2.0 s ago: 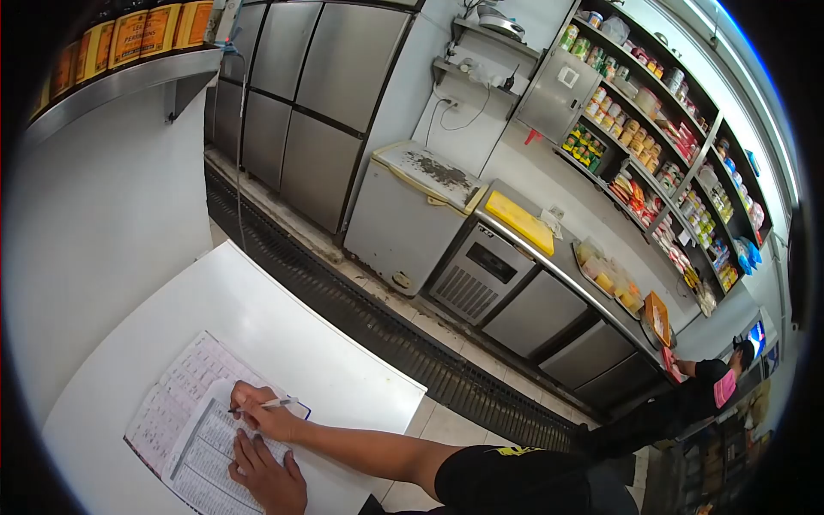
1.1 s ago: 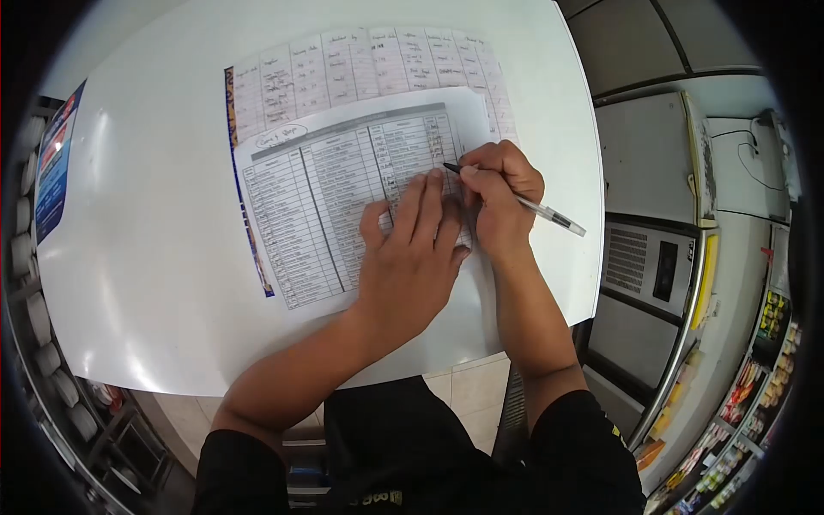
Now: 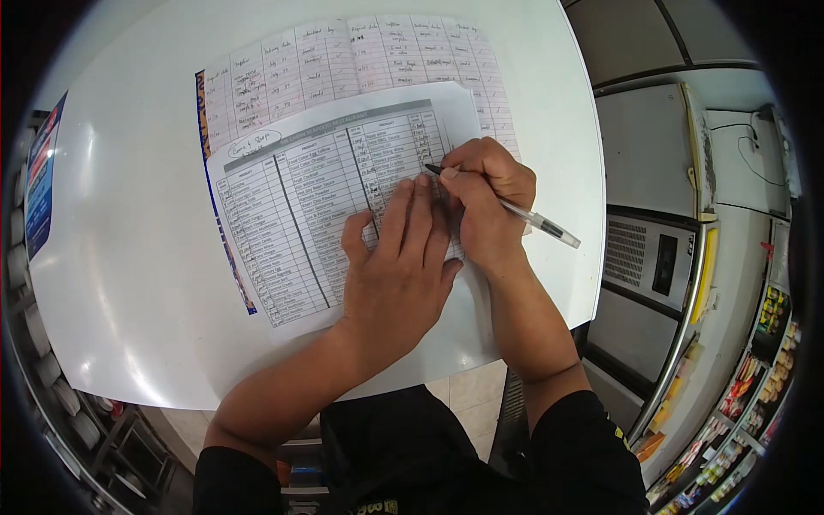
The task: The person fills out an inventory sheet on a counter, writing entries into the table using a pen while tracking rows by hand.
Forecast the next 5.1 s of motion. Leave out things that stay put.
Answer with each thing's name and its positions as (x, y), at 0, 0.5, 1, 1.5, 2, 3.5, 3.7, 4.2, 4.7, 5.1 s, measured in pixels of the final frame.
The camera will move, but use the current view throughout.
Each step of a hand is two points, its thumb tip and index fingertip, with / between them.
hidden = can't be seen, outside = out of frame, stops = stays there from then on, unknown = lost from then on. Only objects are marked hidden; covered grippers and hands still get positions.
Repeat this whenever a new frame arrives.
clear ballpoint pen with black tip: (503, 203) (508, 202) (511, 196) (539, 176) (519, 203) (507, 154) (512, 158) (518, 190) (508, 211) (502, 213)
left hand: (454, 263)/(432, 207) (453, 264)/(431, 207) (451, 265)/(431, 207) (455, 267)/(433, 214) (454, 272)/(438, 210) (436, 246)/(430, 196) (442, 251)/(430, 201) (446, 269)/(441, 204) stops
right hand: (454, 173)/(462, 187) (458, 171)/(467, 186) (460, 169)/(466, 181) (524, 134)/(494, 143) (459, 174)/(467, 174) (474, 135)/(489, 154) (469, 135)/(486, 153) (497, 131)/(458, 139) (458, 180)/(467, 191) (454, 182)/(463, 195)

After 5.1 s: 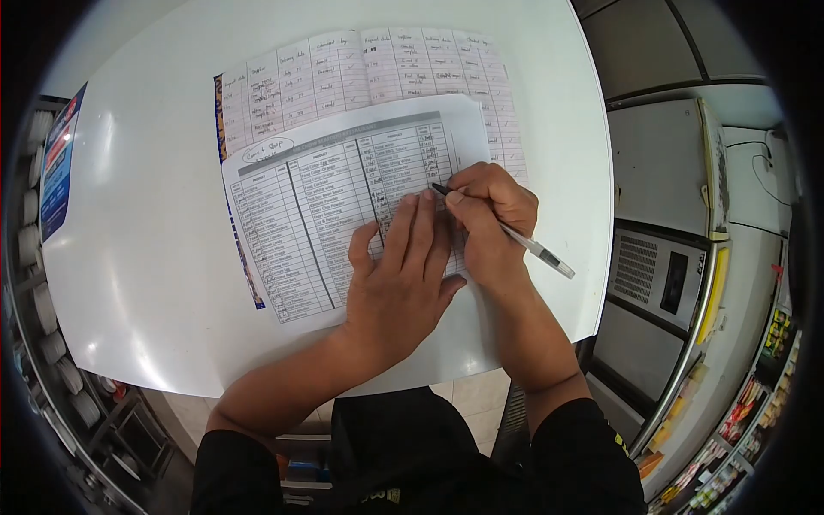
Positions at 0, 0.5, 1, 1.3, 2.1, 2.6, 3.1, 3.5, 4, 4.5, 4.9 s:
clear ballpoint pen with black tip: (503, 228) (502, 228) (503, 227) (507, 225) (512, 222) (513, 218) (532, 211) (531, 204) (546, 199) (529, 186) (527, 199)
right hand: (458, 196)/(466, 208) (456, 193)/(466, 207) (459, 192)/(466, 205) (462, 193)/(468, 207) (464, 190)/(471, 204) (467, 189)/(474, 204) (545, 160)/(498, 173) (553, 158)/(494, 158) (517, 146)/(503, 160) (479, 169)/(491, 177) (499, 149)/(480, 163)

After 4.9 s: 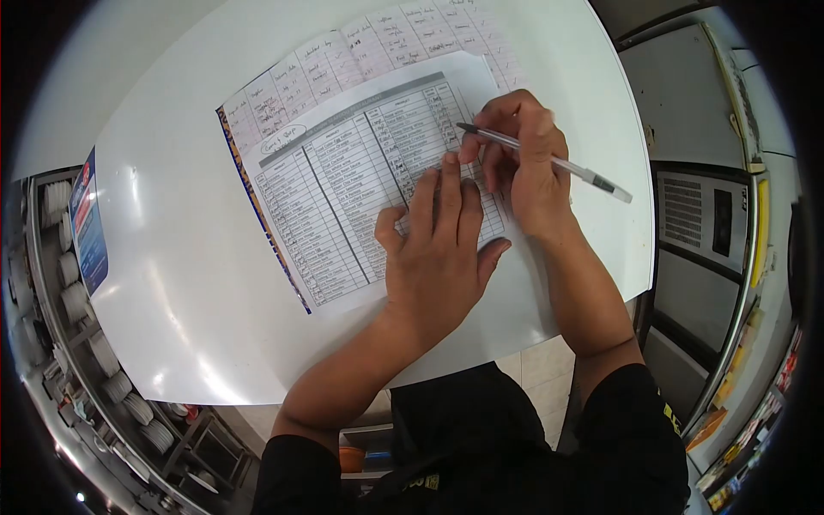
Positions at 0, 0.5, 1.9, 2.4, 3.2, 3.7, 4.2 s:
clear ballpoint pen with black tip: (546, 157) (536, 177) stops
right hand: (503, 112)/(490, 129) (482, 152)/(488, 162) (490, 152)/(495, 164) (488, 154)/(492, 163) (488, 155)/(494, 165) (488, 155)/(493, 166) (485, 155)/(485, 162)

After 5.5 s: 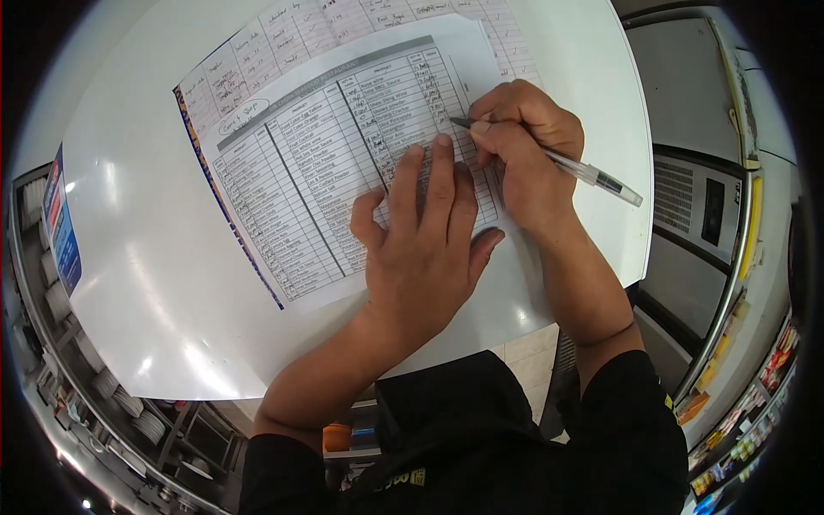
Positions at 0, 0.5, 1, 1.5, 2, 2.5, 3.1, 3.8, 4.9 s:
clear ballpoint pen with black tip: (547, 154) (539, 156) (558, 150) (529, 133) (517, 114) (518, 101) (527, 103) stops
left hand: (490, 231)/(454, 177) (495, 237)/(456, 181) (499, 241)/(459, 183) (502, 243)/(460, 175) (519, 258)/(484, 194) (520, 267)/(488, 204) (500, 251)/(462, 194) (484, 236)/(448, 183) (497, 244)/(460, 191)
right hand: (487, 127)/(494, 139) (504, 97)/(488, 101) (514, 106)/(513, 120) (492, 89)/(475, 105) (469, 88)/(479, 100) (474, 74)/(485, 98) (479, 70)/(487, 99) (493, 62)/(489, 94) (490, 61)/(488, 95)

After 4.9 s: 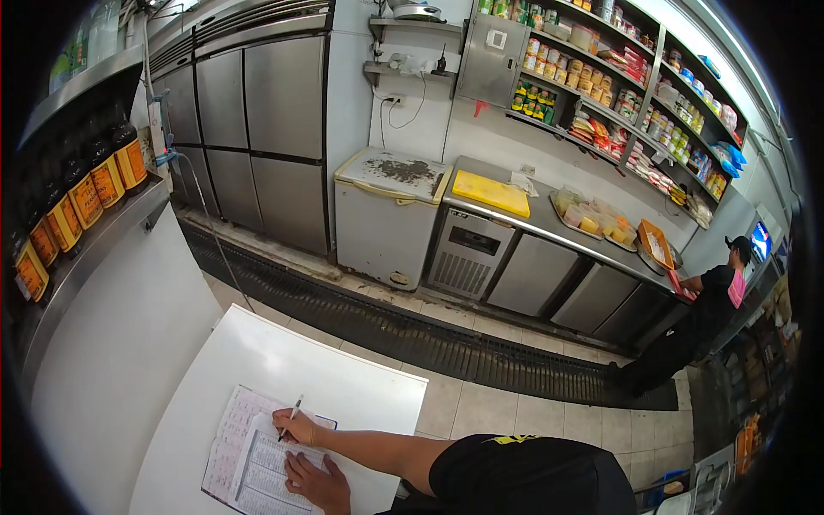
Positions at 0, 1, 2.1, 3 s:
clear ballpoint pen with black tip: (291, 417) (297, 414) (307, 436) (309, 434)
right hand: (271, 421)/(281, 429) (276, 415)/(282, 431) (290, 443)/(295, 443) (291, 442)/(296, 442)

